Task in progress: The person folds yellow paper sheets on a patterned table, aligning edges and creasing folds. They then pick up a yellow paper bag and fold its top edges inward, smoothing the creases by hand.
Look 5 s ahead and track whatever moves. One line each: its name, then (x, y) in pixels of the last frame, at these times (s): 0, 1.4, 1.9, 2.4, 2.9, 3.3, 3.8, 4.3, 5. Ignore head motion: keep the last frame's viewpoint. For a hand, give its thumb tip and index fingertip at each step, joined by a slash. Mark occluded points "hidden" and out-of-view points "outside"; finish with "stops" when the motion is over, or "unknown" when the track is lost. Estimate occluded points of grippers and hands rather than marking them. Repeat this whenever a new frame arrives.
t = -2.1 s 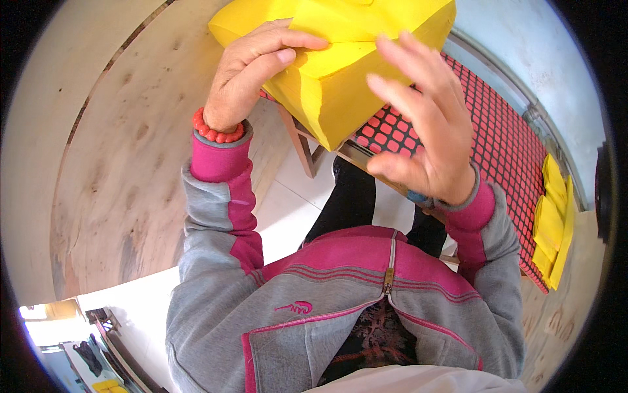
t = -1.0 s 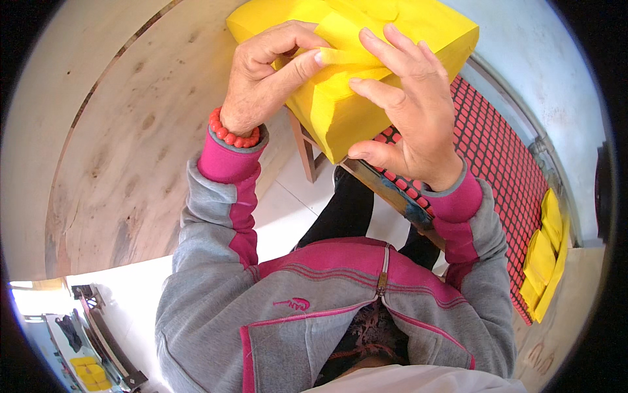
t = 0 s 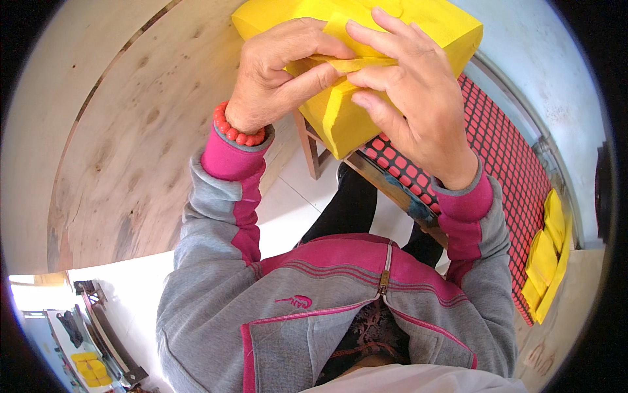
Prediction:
left hand: (338, 68)/(344, 56) (321, 67)/(324, 58) (304, 52)/(323, 43) (319, 65)/(325, 60) (307, 53)/(320, 48) (301, 67)/(329, 62) (317, 72)/(322, 63) (316, 55)/(318, 52) (316, 70)/(324, 62)
right hand: (346, 101)/(356, 68) (365, 76)/(367, 66) (362, 78)/(363, 70) (361, 75)/(364, 63) (359, 74)/(366, 64) (360, 77)/(363, 66) (360, 75)/(365, 67) (358, 81)/(367, 66) (362, 76)/(367, 66)

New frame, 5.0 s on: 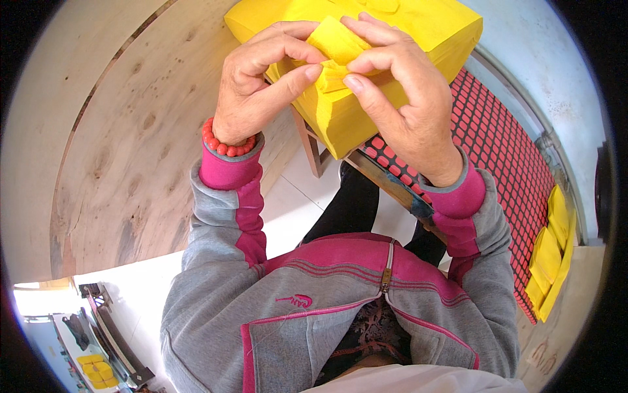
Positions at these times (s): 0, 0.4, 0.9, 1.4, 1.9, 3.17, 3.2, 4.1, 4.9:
left hand: (310, 70)/(318, 61) (308, 55)/(309, 49) (297, 70)/(316, 65) (313, 71)/(316, 62) (306, 58)/(312, 54) (314, 71)/(314, 63) (315, 70)/(314, 63) (297, 73)/(320, 60) (314, 74)/(317, 64)

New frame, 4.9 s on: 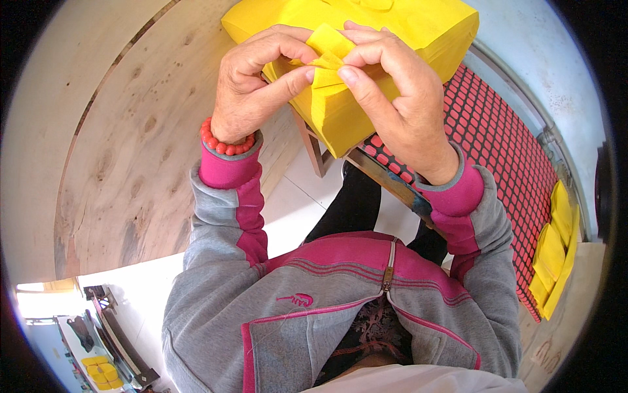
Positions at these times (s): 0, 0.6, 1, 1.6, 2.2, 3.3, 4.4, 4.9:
large yellow paper bag: (348, 56) (347, 57) (346, 57) (348, 106) (367, 88) (344, 61) stops
left hand: (309, 74)/(312, 64) (310, 80)/(312, 64) (313, 82)/(314, 65) (272, 45)/(272, 30) (283, 39)/(274, 36) (297, 61)/(323, 62) (301, 58)/(302, 55) (294, 73)/(318, 61)
right hand: (345, 73)/(353, 64) (344, 77)/(352, 67) (345, 79)/(354, 68) (405, 216)/(414, 210) (416, 180)/(424, 165) (354, 78)/(348, 66) (352, 82)/(351, 67) (349, 79)/(350, 64)

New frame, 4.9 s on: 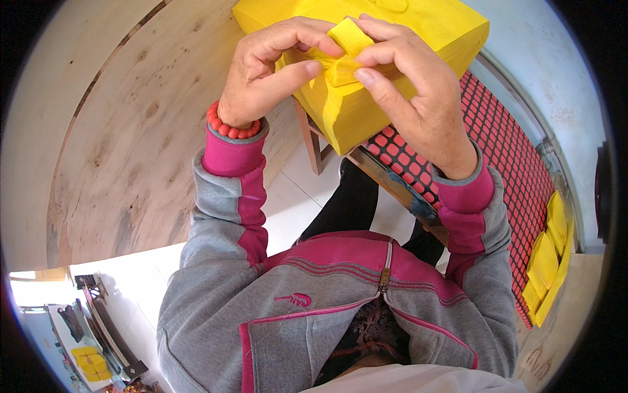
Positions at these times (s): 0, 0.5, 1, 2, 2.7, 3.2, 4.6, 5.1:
large yellow paper bag: (358, 57) (359, 58) (358, 57) (357, 57) (358, 57) (359, 57) (357, 124) (365, 78)
left hand: (307, 65)/(333, 54) (309, 60)/(331, 54) (305, 63)/(330, 54) (308, 48)/(313, 38) (313, 67)/(328, 57) (318, 53)/(323, 50) (320, 57)/(347, 62) (300, 48)/(326, 50)
right hand: (365, 74)/(367, 59) (363, 74)/(367, 59) (363, 73)/(367, 60) (362, 78)/(371, 58) (362, 76)/(367, 63) (365, 71)/(375, 59) (377, 207)/(379, 204) (413, 188)/(423, 175)

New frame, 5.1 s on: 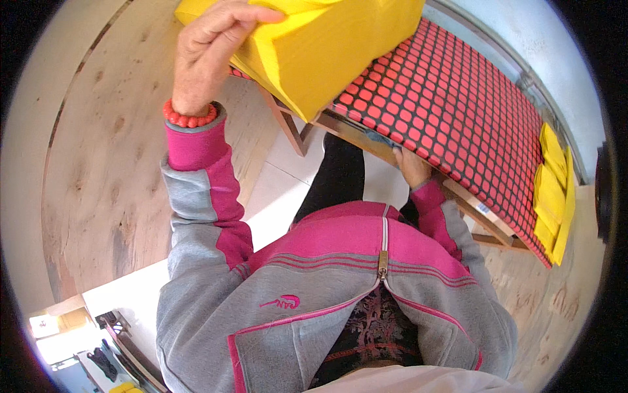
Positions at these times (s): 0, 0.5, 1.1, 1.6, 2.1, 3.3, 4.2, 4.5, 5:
large yellow paper bag: (306, 37) (295, 17) stops
left hand: (235, 27)/(261, 22) (250, 26)/(275, 24) (246, 30)/(273, 26) (239, 39)/(267, 28) (257, 30)/(256, 23) (247, 23)/(247, 13) (256, 30)/(255, 23) (243, 26)/(241, 18) (243, 47)/(261, 26)
right hand: (396, 146)/(403, 131) (338, 69)/(336, 50) (305, 29)/(295, 21) (300, 24)/(300, 18) (299, 22)/(300, 7) (296, 34)/(298, 10) (288, 26)/(294, 7) (293, 37)/(298, 18) (291, 27)/(290, 18)

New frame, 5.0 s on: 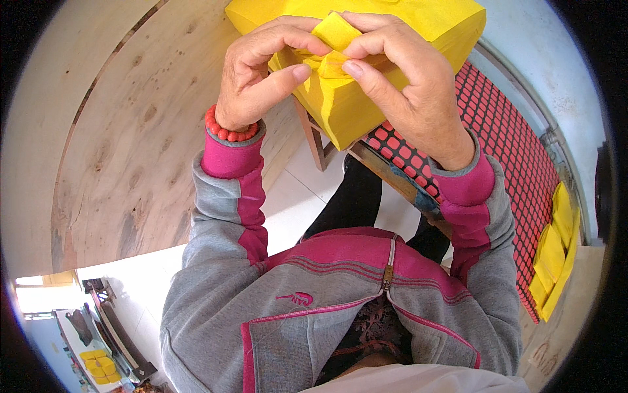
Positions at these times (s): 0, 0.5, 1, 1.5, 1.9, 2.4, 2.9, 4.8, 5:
large yellow paper bag: (354, 52) (355, 51) (357, 51) (357, 51) (357, 51) (355, 51) (355, 52) (346, 101) (343, 97)
left hand: (298, 70)/(321, 53) (313, 55)/(312, 51) (314, 53)/(313, 47) (304, 54)/(311, 50) (306, 62)/(313, 49) (312, 48)/(310, 41) (294, 62)/(317, 52) (269, 27)/(283, 15) (270, 33)/(291, 24)
right hand: (352, 63)/(353, 54) (351, 73)/(365, 52) (352, 68)/(352, 54) (354, 64)/(355, 56) (355, 64)/(355, 54) (354, 73)/(359, 55) (347, 67)/(355, 55) (387, 244)/(385, 237) (412, 195)/(415, 190)

